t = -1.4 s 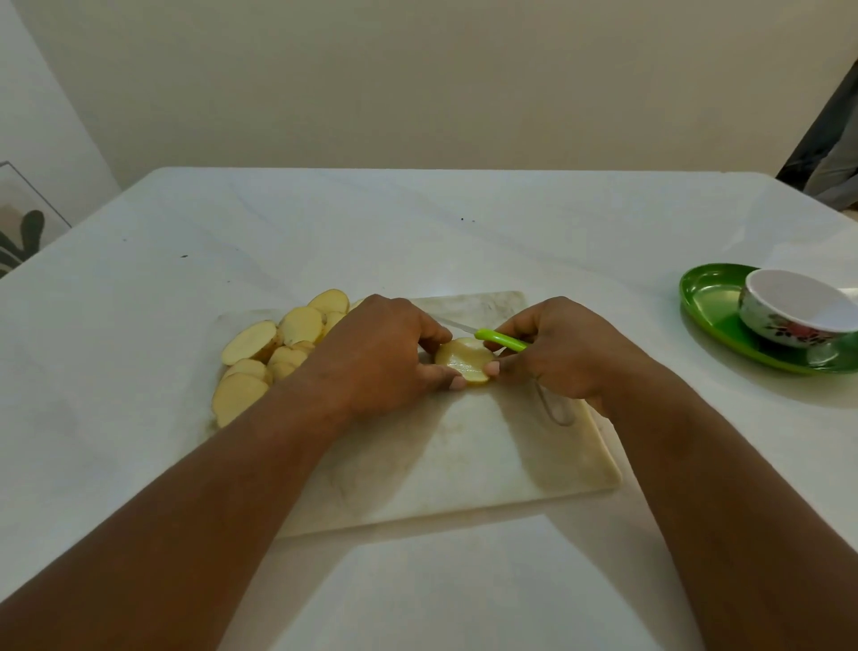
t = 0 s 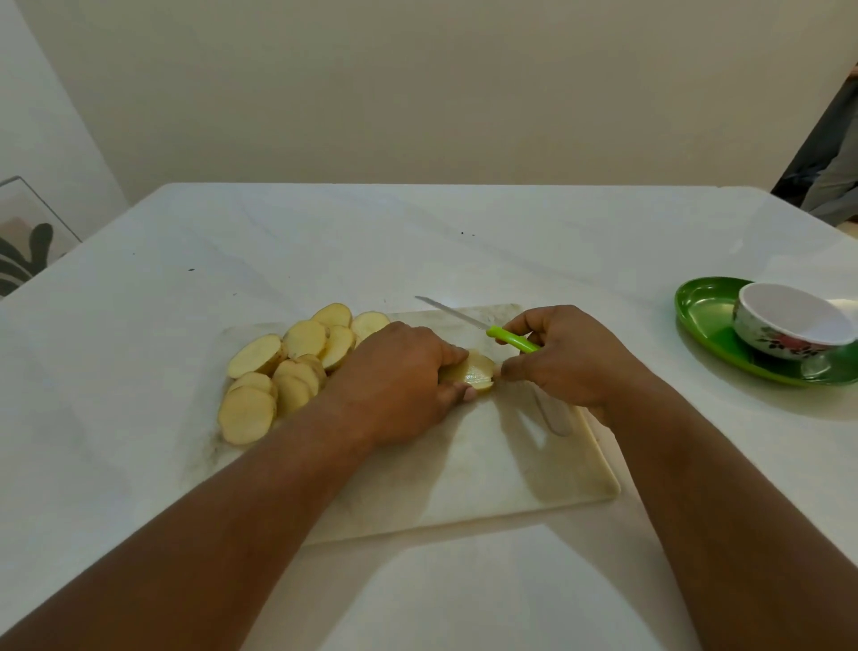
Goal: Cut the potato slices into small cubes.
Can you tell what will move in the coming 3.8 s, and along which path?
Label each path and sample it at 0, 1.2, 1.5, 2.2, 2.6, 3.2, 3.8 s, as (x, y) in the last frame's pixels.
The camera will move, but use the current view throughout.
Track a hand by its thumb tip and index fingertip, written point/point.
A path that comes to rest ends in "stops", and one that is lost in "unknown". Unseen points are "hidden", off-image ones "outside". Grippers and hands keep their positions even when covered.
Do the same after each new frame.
green-handled knife: (491, 330) (515, 371) (521, 384) (547, 419) (510, 365) (508, 390) (532, 441)
left hand: (475, 380)/(466, 353) (484, 382)/(469, 262) (485, 376)/(473, 274) (484, 377)/(474, 285) stops
right hand: (493, 371)/(496, 345) (528, 385)/(510, 349) (535, 397)/(513, 360) (569, 437)/(537, 397) (529, 391)/(504, 356) (529, 411)/(508, 390) (543, 458)/(518, 405)

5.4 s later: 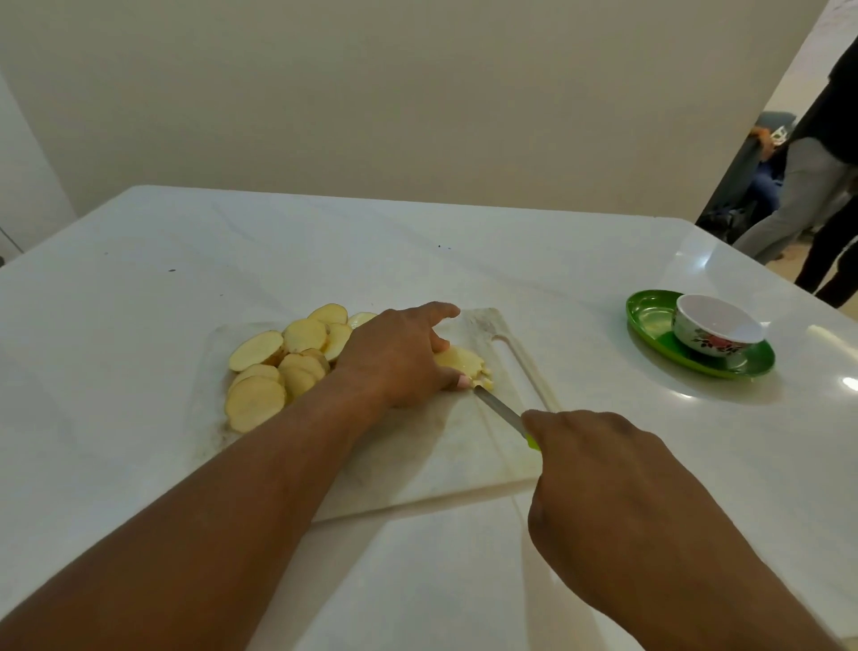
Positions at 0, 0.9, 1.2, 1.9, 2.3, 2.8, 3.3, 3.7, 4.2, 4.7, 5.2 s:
green-handled knife: (520, 428) (487, 362) (476, 360) (492, 402) (486, 411) (492, 385) (463, 363) (461, 362) (471, 385) (481, 416) (474, 369)
left hand: (469, 374)/(456, 304) (458, 367)/(457, 283) (458, 365)/(453, 266) (456, 365)/(450, 265) (458, 365)/(451, 268) (461, 368)/(446, 280) (463, 367)/(447, 277) (455, 361)/(450, 276) (449, 361)/(456, 273) (448, 364)/(456, 274) (458, 365)/(451, 285)
right hand: (529, 455)/(519, 435) (503, 384)/(488, 368) (487, 384)/(482, 376) (503, 424)/(490, 407) (500, 441)/(488, 431) (518, 419)/(490, 378) (481, 390)/(464, 363) (469, 386)/(458, 370) (484, 409)/(471, 393) (509, 463)/(488, 453) (497, 406)/(474, 367)

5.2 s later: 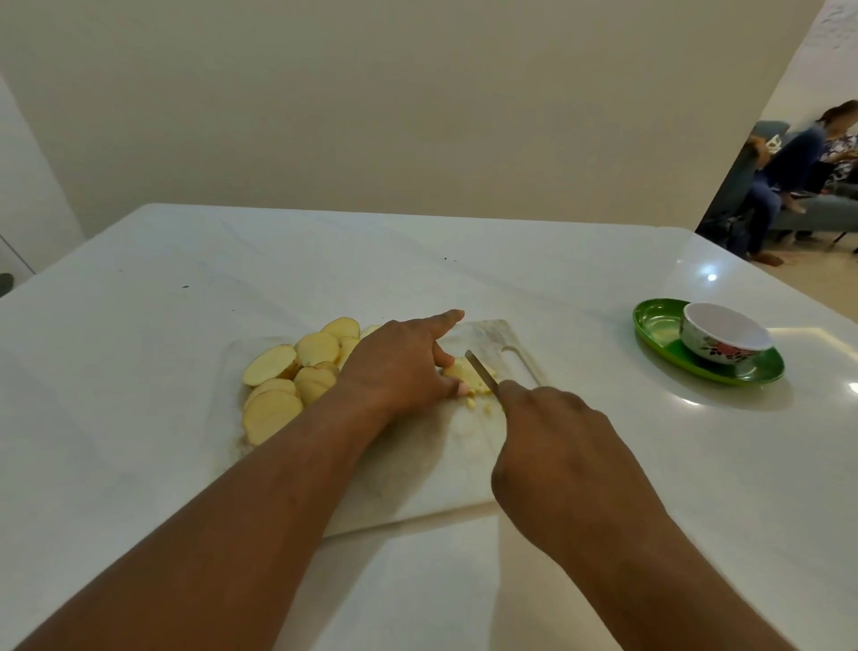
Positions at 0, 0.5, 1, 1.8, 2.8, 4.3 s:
green-handled knife: (489, 380) (470, 375) (471, 375) (490, 418) (469, 377) (501, 408)
left hand: (470, 376)/(461, 297) (469, 375)/(457, 291) (460, 370)/(461, 285) (462, 376)/(467, 285) (463, 379)/(454, 281) (460, 383)/(455, 304)
right hand: (514, 416)/(489, 378) (480, 400)/(470, 378) (472, 403)/(465, 383) (504, 459)/(489, 439) (484, 406)/(470, 385) (518, 444)/(494, 407)

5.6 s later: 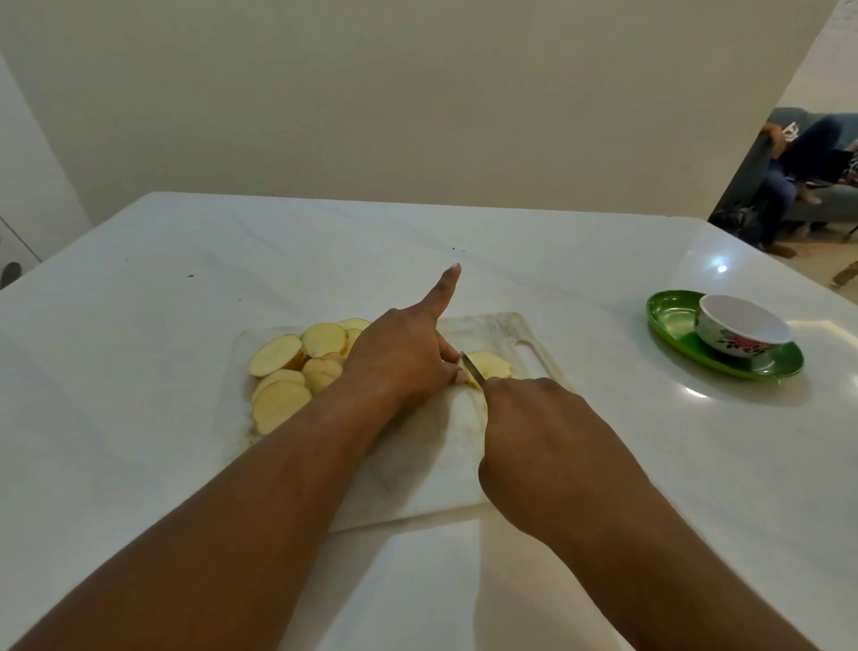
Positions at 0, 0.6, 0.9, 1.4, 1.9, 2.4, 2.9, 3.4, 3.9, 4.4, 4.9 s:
green-handled knife: (477, 376) (502, 404) (499, 378) (475, 376) (477, 371) (485, 374) (482, 377) (469, 371) (483, 411) (522, 340) (498, 320)
left hand: (466, 367)/(455, 254) (470, 370)/(464, 272) (462, 363)/(463, 281) (457, 359)/(453, 264) (459, 364)/(447, 252) (468, 367)/(447, 244) (459, 359)/(456, 258) (450, 360)/(458, 266) (459, 361)/(461, 269) (503, 379)/(486, 292) (498, 376)/(485, 286)
right hand: (485, 414)/(476, 375) (519, 443)/(498, 397) (517, 410)/(499, 395) (486, 411)/(471, 390) (495, 406)/(474, 365) (502, 400)/(486, 379) (494, 405)/(480, 381) (471, 419)/(463, 390) (500, 470)/(482, 439) (540, 364)/(529, 354) (502, 342)/(504, 337)

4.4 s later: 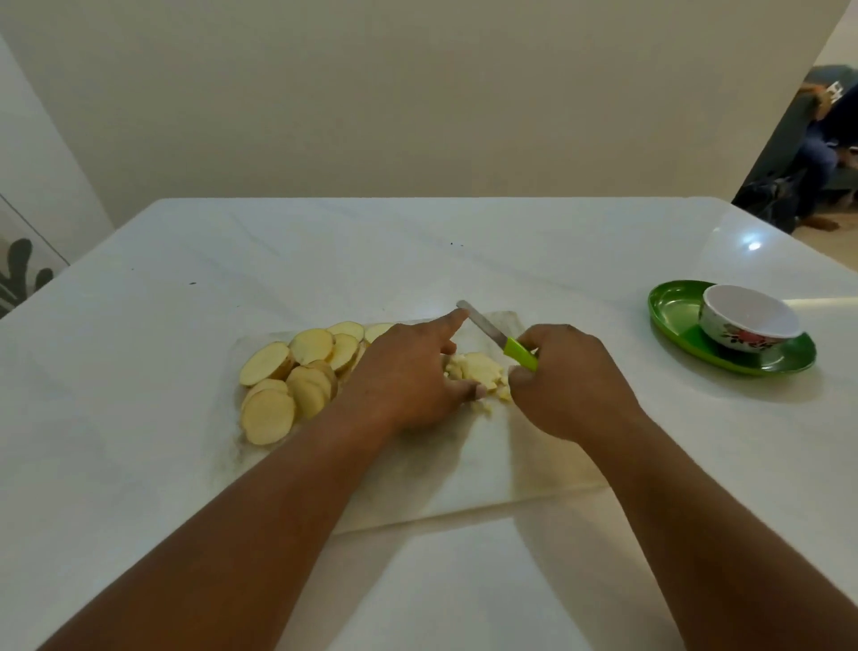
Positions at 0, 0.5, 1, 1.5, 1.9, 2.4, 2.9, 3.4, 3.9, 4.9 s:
green-handled knife: (505, 344) (485, 322) (487, 327) (485, 316) (448, 353) (500, 336) (497, 331) (495, 328) (482, 341) (502, 430)
round potato slice: hidden hidden hidden hidden hidden hidden hidden (386, 336) (425, 357) (419, 440)
left hand: (487, 383)/(471, 294) (483, 380)/(469, 288) (459, 355)/(474, 276) (442, 315)/(426, 276) (388, 327)/(376, 280) (417, 340)/(421, 331) (447, 360)/(438, 353) (404, 343)/(389, 299) (401, 342)/(410, 334) (419, 448)/(432, 399)
right hand: (523, 368)/(513, 357) (489, 344)/(490, 338) (497, 347)/(493, 342) (492, 335)/(489, 332) (453, 359)/(460, 372) (505, 342)/(511, 353) (498, 334)/(503, 345) (497, 331)/(504, 343) (508, 354)/(491, 338) (528, 451)/(517, 439)

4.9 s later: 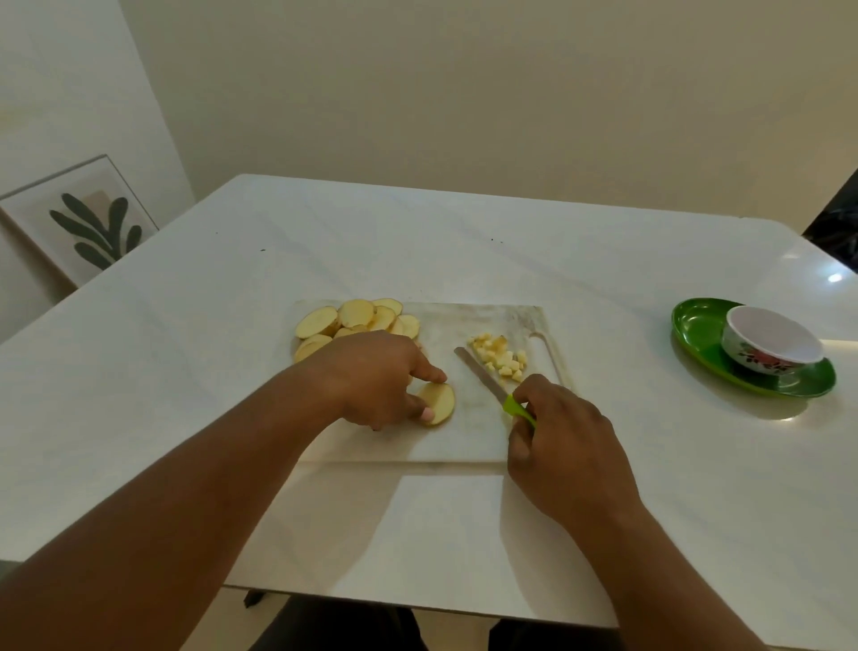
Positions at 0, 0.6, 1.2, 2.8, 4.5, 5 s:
green-handled knife: (507, 401) (513, 379) (503, 383) (515, 392) (479, 377) hidden
round potato slice: (436, 401) (449, 396) (453, 376) stops
left hand: (434, 407)/(451, 370) (469, 421)/(452, 364) (467, 377)/(457, 335) (466, 378)/(450, 346) stops
right hand: (527, 421)/(518, 410) (526, 399)/(520, 374) (516, 387)/(492, 349) (518, 390)/(528, 396) (483, 391)/(474, 367) unknown

